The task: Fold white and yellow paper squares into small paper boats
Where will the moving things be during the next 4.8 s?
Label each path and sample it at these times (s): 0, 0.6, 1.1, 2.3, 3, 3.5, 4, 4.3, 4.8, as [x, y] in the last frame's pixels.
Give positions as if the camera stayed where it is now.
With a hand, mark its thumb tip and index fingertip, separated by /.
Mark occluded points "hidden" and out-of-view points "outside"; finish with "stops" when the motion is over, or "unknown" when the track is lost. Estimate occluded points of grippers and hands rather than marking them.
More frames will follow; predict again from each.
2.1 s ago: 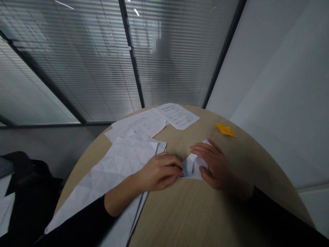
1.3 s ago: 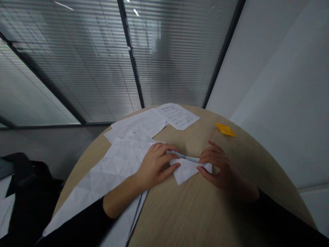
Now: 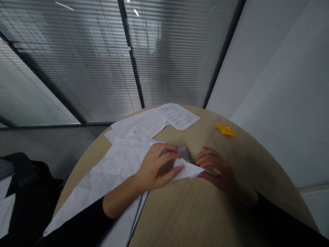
white folded origami paper: [186, 167] [184, 163] [184, 162] [188, 163] [188, 164] [192, 161] [191, 160] [194, 161] [195, 163]
left hand: [180, 167]/[182, 159] [185, 175]/[185, 175] [185, 180]/[187, 179] [184, 178]/[181, 177] [180, 173]/[173, 167] [182, 175]/[178, 165] [176, 160]/[173, 157] [173, 166]/[178, 153] [178, 161]/[174, 161]
right hand: [196, 172]/[198, 172] [191, 174]/[194, 175] [193, 174]/[194, 173] [193, 180]/[185, 171] [203, 162]/[198, 157] [209, 156]/[210, 156] [209, 156]/[210, 155] [210, 152]/[211, 150] [212, 153]/[209, 153]

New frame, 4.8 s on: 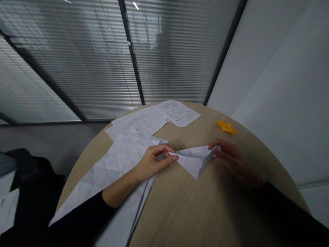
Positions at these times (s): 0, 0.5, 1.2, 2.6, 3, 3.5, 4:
white folded origami paper: [195, 160] [191, 157] [188, 168] [183, 167] stops
left hand: [178, 157]/[175, 157] [179, 156]/[181, 154] [177, 158]/[180, 155] [176, 162]/[182, 160] [174, 159]/[178, 151] [178, 161]/[178, 149] [172, 167]/[179, 169]
right hand: [212, 150]/[210, 150] [201, 158]/[195, 145] [195, 159]/[195, 143] [191, 166]/[186, 166] [192, 162]/[186, 150] [193, 161]/[188, 149] [198, 169]/[188, 170]

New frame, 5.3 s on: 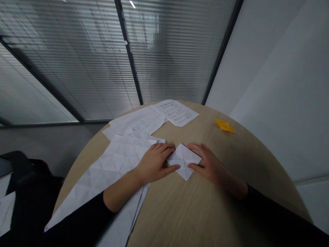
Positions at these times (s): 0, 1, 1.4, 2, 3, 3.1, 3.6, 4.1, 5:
white folded origami paper: [184, 161] [189, 163] [185, 163] [185, 158] [183, 158] [183, 158] [180, 160] [181, 155] [182, 161]
left hand: [180, 168]/[178, 153] [174, 160]/[178, 160] [178, 172]/[178, 168] [175, 160]/[178, 161] [177, 161]/[177, 160] [177, 159]/[176, 159] [177, 160]/[173, 152] [170, 157]/[176, 150] [178, 169]/[184, 157]
right hand: [190, 164]/[187, 147] [204, 159]/[195, 162] [194, 170]/[188, 167] [192, 159]/[184, 150] [187, 164]/[181, 159] [186, 162]/[180, 159] [184, 152]/[182, 150] [191, 155]/[184, 152] [192, 168]/[180, 159]

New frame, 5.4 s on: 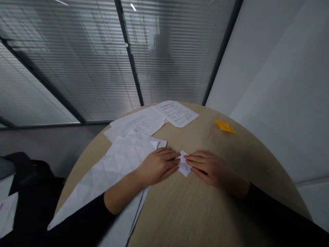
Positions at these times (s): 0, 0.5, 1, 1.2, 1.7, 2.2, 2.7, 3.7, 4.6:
left hand: [179, 167]/[183, 163] [177, 162]/[177, 165] [176, 160]/[182, 157] [176, 161]/[182, 159] [177, 164]/[183, 159] [178, 162]/[178, 162] [177, 161]/[177, 155] [177, 167]/[181, 168] [177, 166]/[180, 167]
right hand: [192, 169]/[182, 164] [191, 162]/[188, 162] [191, 161]/[184, 161] [191, 162]/[179, 157] [186, 181]/[179, 157] [190, 165]/[185, 161] [190, 166]/[185, 159] [194, 166]/[187, 167] [191, 166]/[185, 167]

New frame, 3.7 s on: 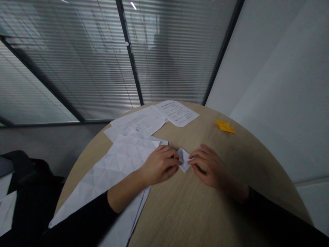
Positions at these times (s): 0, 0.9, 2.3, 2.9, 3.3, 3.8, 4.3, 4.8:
left hand: [178, 166]/[182, 167] [177, 165]/[181, 166] [177, 163]/[172, 168] [183, 173]/[177, 167] [184, 175]/[179, 164] [184, 175]/[184, 160] [185, 175]/[185, 156] [184, 170]/[180, 159]
right hand: [194, 165]/[188, 166] [192, 165]/[186, 166] [191, 168]/[181, 156] [190, 165]/[184, 160] [190, 166]/[186, 162] [189, 166]/[186, 162] [191, 158]/[189, 157] [184, 160]/[183, 156]

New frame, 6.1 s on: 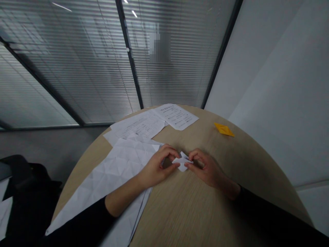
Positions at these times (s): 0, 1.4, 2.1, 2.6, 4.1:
white folded origami paper: [182, 162] [184, 164] [184, 166] [184, 152] [182, 165]
left hand: [180, 164]/[179, 160] [181, 164]/[181, 161] [181, 162]/[179, 165] [170, 151]/[171, 154] [183, 169]/[184, 165]
right hand: [185, 163]/[189, 163] [186, 163]/[187, 168] [188, 160]/[185, 164] [197, 151]/[196, 151] [184, 166]/[184, 169]

